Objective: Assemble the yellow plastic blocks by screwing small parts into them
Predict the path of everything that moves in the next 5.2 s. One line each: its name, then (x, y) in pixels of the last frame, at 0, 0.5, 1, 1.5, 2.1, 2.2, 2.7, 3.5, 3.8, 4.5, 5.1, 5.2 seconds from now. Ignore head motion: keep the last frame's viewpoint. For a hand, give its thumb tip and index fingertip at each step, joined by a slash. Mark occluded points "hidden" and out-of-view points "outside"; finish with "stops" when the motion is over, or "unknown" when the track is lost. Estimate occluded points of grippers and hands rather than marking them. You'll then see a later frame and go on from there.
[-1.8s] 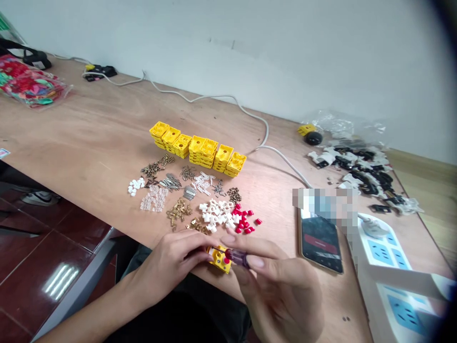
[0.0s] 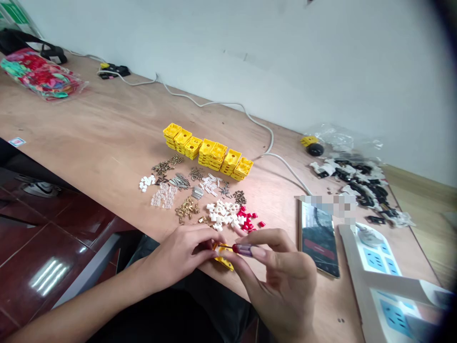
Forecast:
purple-handled screwdriver: (239, 249) (239, 243) (244, 249) (245, 261) (249, 252) (246, 253) (248, 251) (246, 256) (246, 255) (279, 212) (200, 158) (200, 157)
left hand: (218, 251)/(227, 247) (219, 253)/(229, 246) (222, 257)/(231, 248) (227, 264)/(232, 257) (226, 266)/(234, 256) (225, 265)/(233, 257) (226, 268)/(232, 255) (229, 269)/(231, 258) (228, 268)/(231, 259) (228, 269)/(232, 259) (227, 264)/(236, 262) (226, 263)/(235, 261)
right hand: (234, 254)/(251, 255) (241, 253)/(250, 244) (251, 259)/(260, 249) (244, 263)/(253, 275) (247, 262)/(264, 262) (248, 264)/(261, 260) (252, 261)/(267, 261) (243, 262)/(259, 262) (250, 263)/(257, 264) (275, 224)/(314, 212) (200, 163)/(205, 156) (199, 162)/(204, 156)

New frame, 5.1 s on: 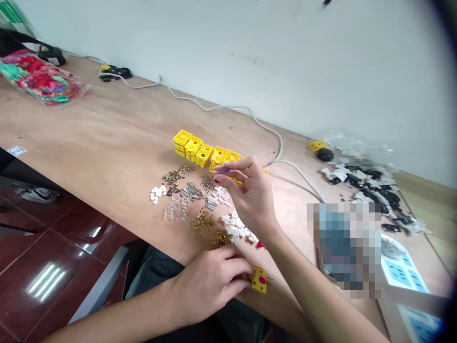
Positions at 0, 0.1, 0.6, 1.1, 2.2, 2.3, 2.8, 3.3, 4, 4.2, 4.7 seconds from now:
purple-handled screwdriver: (221, 172) (220, 171) (228, 174) (320, 245) (315, 303) (315, 305) (306, 303) (296, 304) (297, 310) (294, 307) (293, 311)
small dark screw: hidden hidden hidden (247, 240) (251, 283) (252, 285) (252, 286) hidden hidden hidden hidden
left hand: (250, 284)/(260, 282) (250, 283)/(260, 281) (253, 288)/(260, 282) (250, 260)/(236, 242) (246, 275)/(258, 265) (244, 272)/(258, 269) (242, 267)/(256, 271) (245, 279)/(254, 284) (252, 283)/(257, 282) (251, 281)/(252, 282) (251, 282)/(250, 285)
right hand: (220, 177)/(226, 170) (219, 176)/(224, 169) (228, 178)/(237, 173) (329, 251)/(396, 254) (320, 310)/(371, 325) (317, 311)/(369, 327) (310, 311)/(347, 322) (301, 311)/(332, 321) (286, 310)/(330, 331) (287, 312)/(321, 319) (281, 306)/(321, 326)

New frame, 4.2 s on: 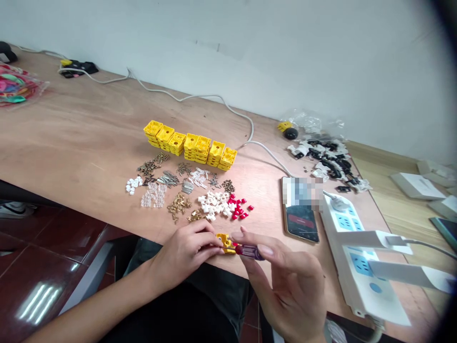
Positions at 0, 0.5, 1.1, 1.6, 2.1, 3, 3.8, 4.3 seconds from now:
purple-handled screwdriver: (245, 251) (243, 254) (244, 253) (249, 274) (244, 247) (245, 255) (246, 251) (245, 248)
right hand: (244, 259)/(257, 250) (240, 256)/(254, 254) (229, 258)/(257, 261) (225, 259)/(231, 261) (242, 263)/(250, 227) (243, 256)/(258, 260) (238, 257)/(260, 261) (245, 258)/(257, 249)

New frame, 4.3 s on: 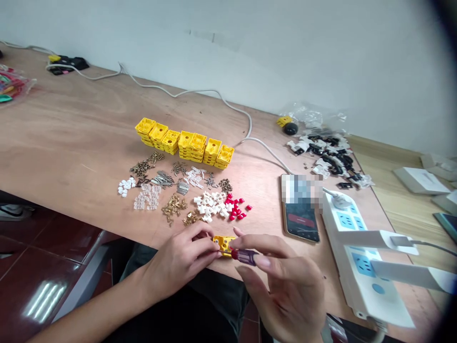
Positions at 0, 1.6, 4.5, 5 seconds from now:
left hand: (219, 251)/(220, 253) (223, 257)/(220, 256) (168, 170)/(173, 167) (212, 154)/(228, 136)
right hand: (241, 264)/(252, 260) (235, 265)/(246, 275) unknown

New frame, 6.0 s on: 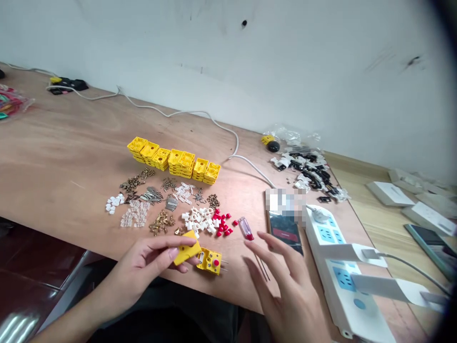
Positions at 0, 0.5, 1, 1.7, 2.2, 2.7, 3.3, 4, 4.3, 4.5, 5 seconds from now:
purple-handled screwdriver: (248, 235) (248, 235) (248, 235) (246, 232) (255, 233) (261, 247) (257, 246) (259, 246) (280, 248) (279, 256) (257, 261)
yellow plastic cover: (187, 248) (211, 269) (210, 261) stops
bronze screw: hidden hidden hidden hidden hidden hidden hidden (164, 203) (183, 239) (194, 255) (209, 266)
left hand: (178, 251)/(194, 239) (202, 273)/(207, 262) (205, 269)/(214, 268) (206, 271)/(217, 266) (170, 243)/(186, 239) (139, 168)/(140, 168) (146, 170)/(146, 171) (166, 201)/(166, 203) (180, 236)/(179, 238) (191, 253)/(190, 254) (207, 267)/(212, 268)
right hand: (249, 262)/(241, 242) (219, 281)/(217, 259) (221, 268)/(216, 252) (243, 237)/(240, 223) (261, 243)/(259, 217) (259, 258)/(259, 246) (261, 256)/(259, 244) (263, 256)/(265, 238) (278, 256)/(307, 231) (276, 260)/(305, 238) (254, 265)/(291, 254)

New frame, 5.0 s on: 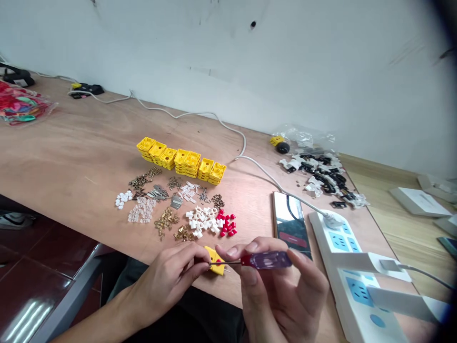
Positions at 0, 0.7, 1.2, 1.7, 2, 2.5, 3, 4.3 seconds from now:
purple-handled screwdriver: (257, 260) (250, 273) (241, 258) (236, 263) (235, 264) (233, 262) (227, 261) (231, 265)
left hand: (208, 264)/(214, 267) (212, 261)/(218, 263) (214, 262)/(220, 260) (213, 263)/(219, 257) (214, 263)/(217, 258) (214, 261)/(214, 261) (213, 258)/(213, 262) (213, 258)/(220, 259)
right hand: (255, 265)/(292, 253) (242, 273)/(282, 276) (237, 267)/(256, 252) (236, 272)/(253, 260) (235, 273)/(250, 262) (234, 272)/(249, 262) (230, 269)/(241, 257) (234, 270)/(243, 266)

